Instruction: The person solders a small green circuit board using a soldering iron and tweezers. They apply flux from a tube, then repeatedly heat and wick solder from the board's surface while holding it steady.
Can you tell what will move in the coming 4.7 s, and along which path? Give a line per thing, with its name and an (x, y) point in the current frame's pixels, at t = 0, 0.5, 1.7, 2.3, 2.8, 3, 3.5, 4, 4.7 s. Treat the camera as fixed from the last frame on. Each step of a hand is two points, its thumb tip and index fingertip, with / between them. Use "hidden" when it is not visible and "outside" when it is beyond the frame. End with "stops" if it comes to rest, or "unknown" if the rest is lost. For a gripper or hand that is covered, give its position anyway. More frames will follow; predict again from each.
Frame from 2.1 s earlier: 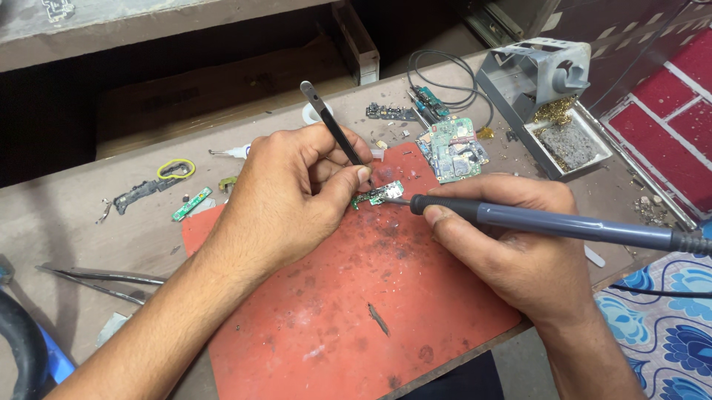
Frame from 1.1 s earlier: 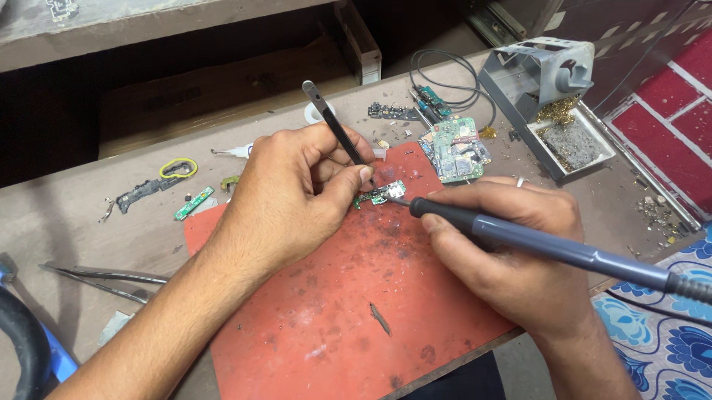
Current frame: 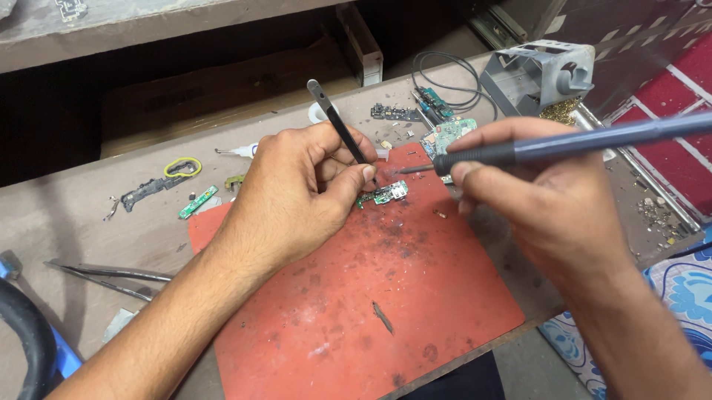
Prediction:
right hand: (464, 172)/(458, 151) (442, 171)/(437, 171) (436, 178)/(433, 179) (438, 182)/(434, 182) (439, 181)/(436, 182) (438, 180)/(435, 178) (435, 180)/(433, 178) (436, 178)/(433, 179) (440, 182)/(437, 181)

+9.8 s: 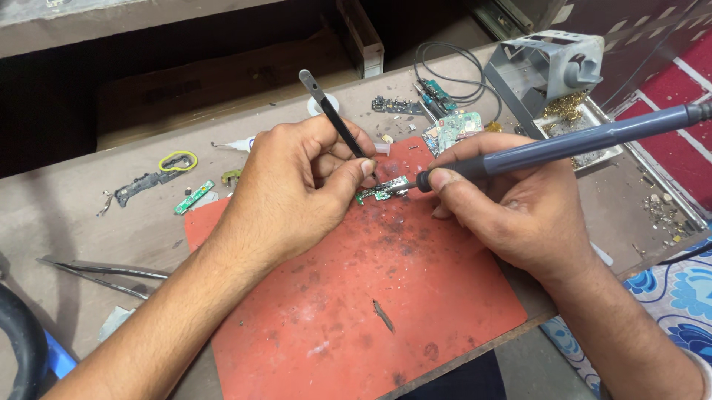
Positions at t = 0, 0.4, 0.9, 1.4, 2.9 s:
blue-grey soldering iron: (540, 152) (550, 157) (548, 163) (549, 184) (550, 178)

